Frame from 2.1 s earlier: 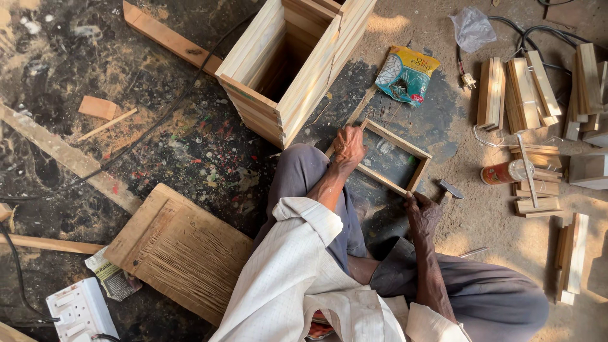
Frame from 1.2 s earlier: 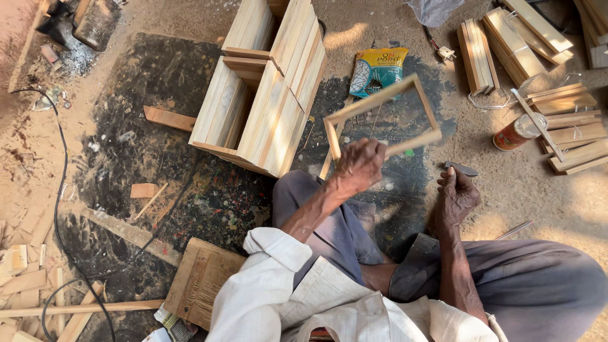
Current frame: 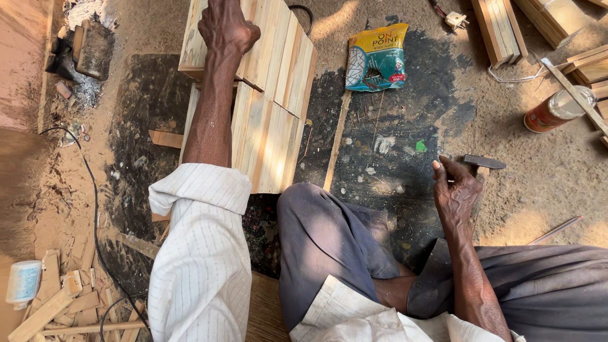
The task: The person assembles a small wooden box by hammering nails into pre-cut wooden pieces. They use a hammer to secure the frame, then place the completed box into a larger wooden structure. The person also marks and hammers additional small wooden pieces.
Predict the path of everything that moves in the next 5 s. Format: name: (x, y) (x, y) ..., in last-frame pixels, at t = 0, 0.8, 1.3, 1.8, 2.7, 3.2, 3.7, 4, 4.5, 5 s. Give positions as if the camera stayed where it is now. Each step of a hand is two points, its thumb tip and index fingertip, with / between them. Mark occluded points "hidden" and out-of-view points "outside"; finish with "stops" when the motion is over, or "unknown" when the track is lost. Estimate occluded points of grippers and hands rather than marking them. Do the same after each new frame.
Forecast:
small rectangular wooden frame: (219, 33) (215, 33) (211, 37) (207, 31) (213, 13) stops
left hand: (245, 23)/outside (240, 28)/(229, 8) (239, 27)/(229, 13) outside outside (345, 210)/(337, 191) (352, 214)/(342, 197) (358, 222)/(349, 202) (360, 218)/(357, 195) (432, 138)/(428, 119)
right hand: (437, 164)/(442, 156) (433, 164)/(440, 157) (430, 165)/(438, 157) (429, 164)/(438, 157) (424, 163)/(433, 156) (422, 165)/(430, 157) (426, 170)/(432, 161) (432, 170)/(440, 158) (465, 166)/(465, 149) (592, 200)/outside

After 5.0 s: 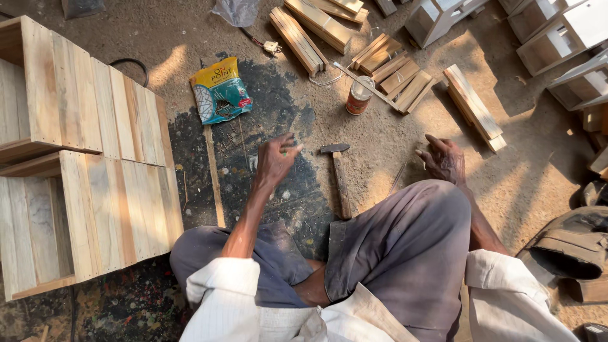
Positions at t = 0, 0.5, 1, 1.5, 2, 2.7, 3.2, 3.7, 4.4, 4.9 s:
pair of long pale wooden slats: (295, 43) (295, 43) (289, 39) (286, 136) (286, 136) (286, 139) (284, 148) (285, 149) (278, 142) (282, 142)
white string: (324, 82) (324, 82) (298, 75) (278, 158) (292, 182) (298, 182) (290, 186) (261, 137) (223, 134) (223, 134)
left hand: (301, 146)/(292, 132) (315, 58)/(283, 56) (296, 72)/(276, 62) (272, 174)/(264, 158) (283, 168)/(274, 157) (296, 183)/(289, 162) (285, 203)/(288, 184) (256, 151)/(262, 146) (275, 159)/(259, 141) (278, 165)/(265, 144)

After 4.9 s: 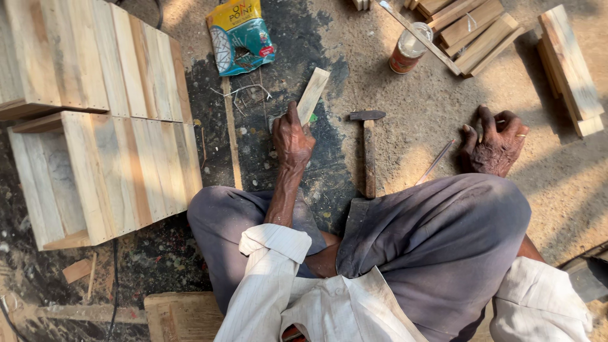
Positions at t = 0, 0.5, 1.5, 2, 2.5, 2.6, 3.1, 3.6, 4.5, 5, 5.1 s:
pair of long pale wooden slats: (310, 103) (332, 100) stops
pair of short tan wooden slats: (488, 45) (488, 45) (493, 62) (501, 71) (497, 73) (497, 73) (497, 73) (497, 73) (463, 87) (470, 81) (471, 81)
tied bundle of short brown slats: (471, 24) (471, 24) (471, 24) (471, 24) (471, 24) (469, 24) (470, 28) (464, 33) stops
left hand: (304, 127)/(291, 103) (347, 132)/(343, 116) (464, 88)/(469, 63) (475, 95)/(469, 70) (452, 78)/(461, 45) (452, 74)/(457, 37) (458, 76)/(458, 48) (442, 81)/(456, 53) (440, 112)/(443, 81) (457, 100)/(460, 71) (460, 102)/(464, 69)
right hand: (468, 129)/(481, 114) (460, 126)/(479, 105) (461, 130)/(479, 101) (457, 129)/(476, 107) (454, 128)/(474, 105) (454, 129)/(474, 106) (453, 128)/(473, 105) (453, 128)/(473, 105) (455, 134)/(467, 111) stops

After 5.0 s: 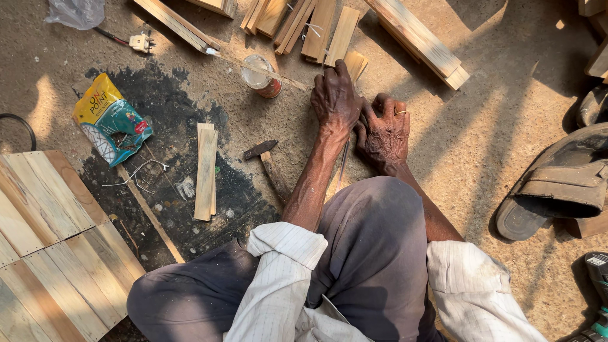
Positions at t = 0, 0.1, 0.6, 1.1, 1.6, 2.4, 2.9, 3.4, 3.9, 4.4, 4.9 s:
pair of short tan wooden slats: (351, 70) (352, 70) (358, 65) (361, 76) (203, 171) (206, 165) (205, 164) (205, 163) (209, 158) (216, 150) (215, 150)
left hand: (350, 91)/(338, 65) (353, 92)/(340, 62) (357, 85)/(349, 51) (354, 105)/(351, 72) (211, 180)/(183, 164) (217, 168)/(185, 154) (218, 169)/(184, 153) (215, 166)/(184, 152) (221, 164)/(192, 151) (226, 155)/(199, 144) (227, 157)/(203, 149)
right hand: (360, 126)/(363, 99) (359, 126)/(363, 99) (359, 128)/(365, 98) (360, 116)/(364, 98) (359, 117)/(365, 99) (356, 117)/(362, 99) (354, 117)/(360, 98) (357, 119)/(364, 99) (358, 115)/(363, 93) stops

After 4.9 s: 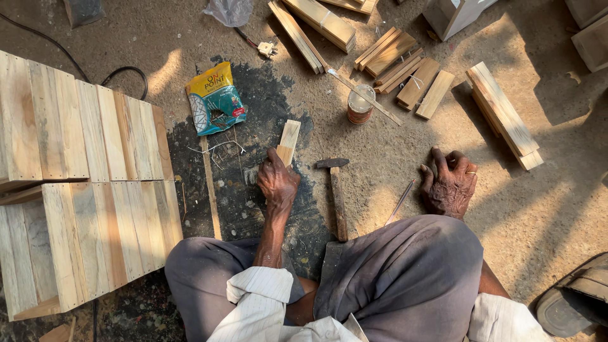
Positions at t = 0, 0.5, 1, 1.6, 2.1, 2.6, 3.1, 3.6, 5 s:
left hand: (290, 166)/(274, 152) (289, 166)/(273, 150) (288, 166)/(272, 149) (286, 168)/(270, 152) (288, 165)/(273, 152) (314, 214)/(283, 186) outside outside unknown
right hand: (423, 166)/(433, 149) (423, 166)/(434, 148) (422, 164)/(433, 147) (422, 167)/(433, 153) (423, 164)/(433, 146) (424, 162)/(433, 145) (425, 158)/(433, 142) (425, 157)/(434, 141) (369, 157)/(366, 137)

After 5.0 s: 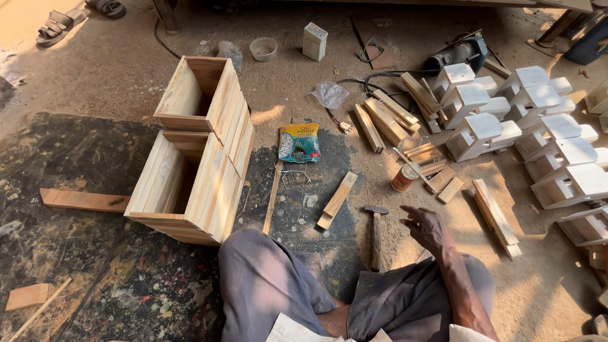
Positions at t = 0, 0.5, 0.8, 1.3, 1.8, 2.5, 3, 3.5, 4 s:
right hand: (403, 222)/(402, 208) (395, 233)/(393, 218) (396, 231)/(393, 216) (395, 232)/(391, 216) (379, 245)/(376, 229) (353, 274)/(345, 260) (349, 272)/(344, 258) (354, 255)/(359, 243) (350, 261)/(350, 247)

